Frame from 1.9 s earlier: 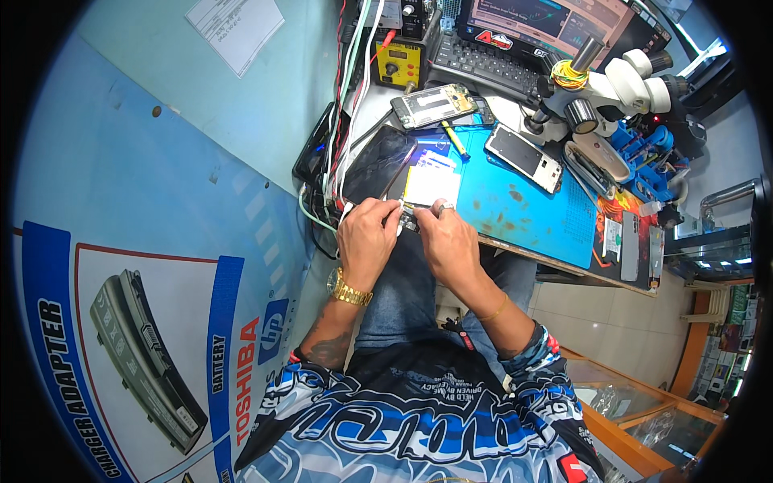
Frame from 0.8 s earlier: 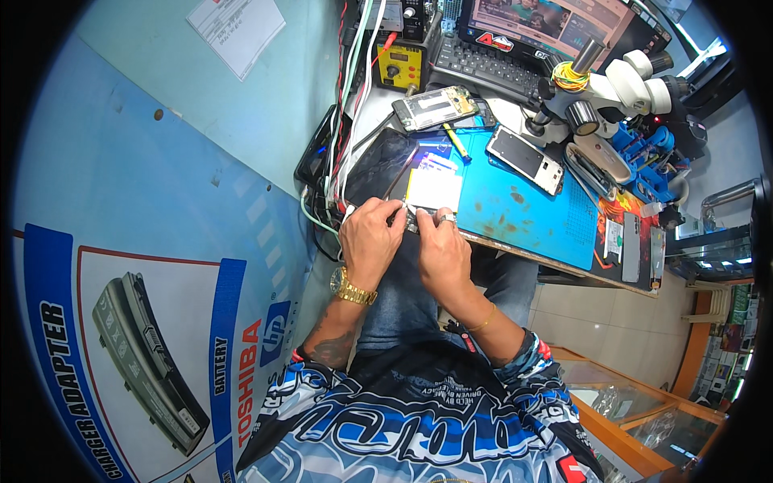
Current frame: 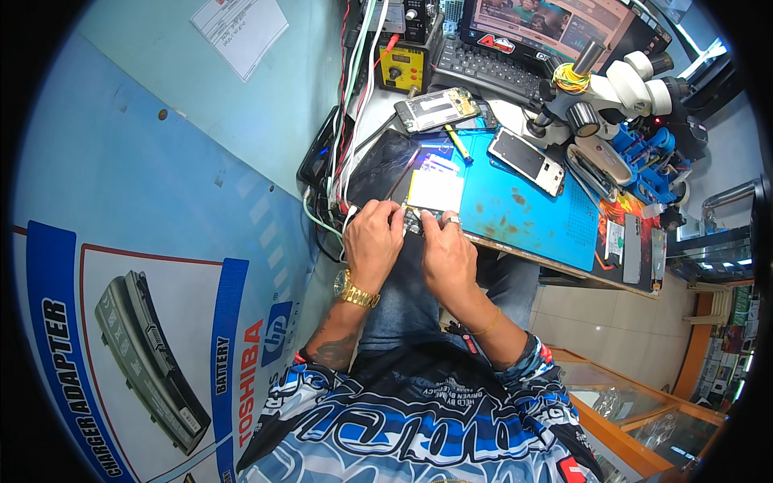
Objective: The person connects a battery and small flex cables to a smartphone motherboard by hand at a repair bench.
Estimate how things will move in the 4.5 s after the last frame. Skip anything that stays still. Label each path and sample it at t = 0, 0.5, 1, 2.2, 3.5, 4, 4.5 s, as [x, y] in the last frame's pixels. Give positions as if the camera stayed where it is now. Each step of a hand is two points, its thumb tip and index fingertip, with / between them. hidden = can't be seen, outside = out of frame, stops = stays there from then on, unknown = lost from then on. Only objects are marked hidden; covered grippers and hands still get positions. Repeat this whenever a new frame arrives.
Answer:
right hand: [431, 241]/[428, 216] [430, 235]/[422, 210] [429, 239]/[420, 211] [421, 231]/[418, 206] [440, 213]/[428, 202] [432, 212]/[426, 208] [427, 210]/[427, 206]

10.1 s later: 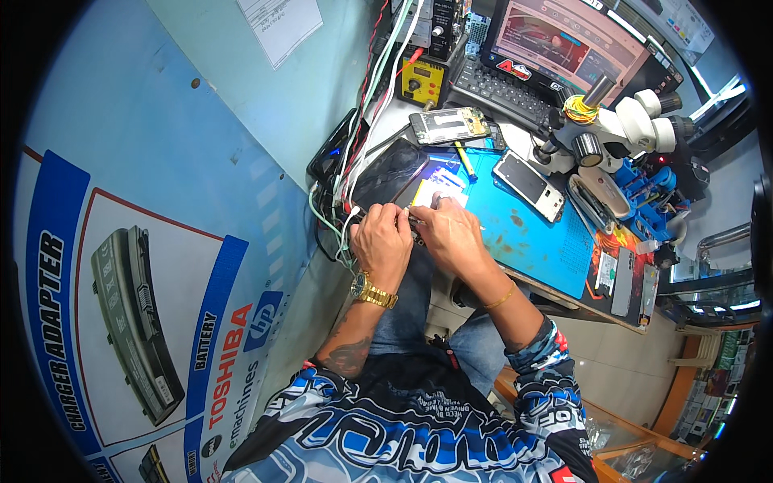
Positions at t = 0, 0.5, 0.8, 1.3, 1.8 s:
right hand: [421, 226]/[417, 212] [421, 220]/[415, 208] [422, 225]/[420, 214] [427, 244]/[428, 229] [441, 258]/[443, 245]

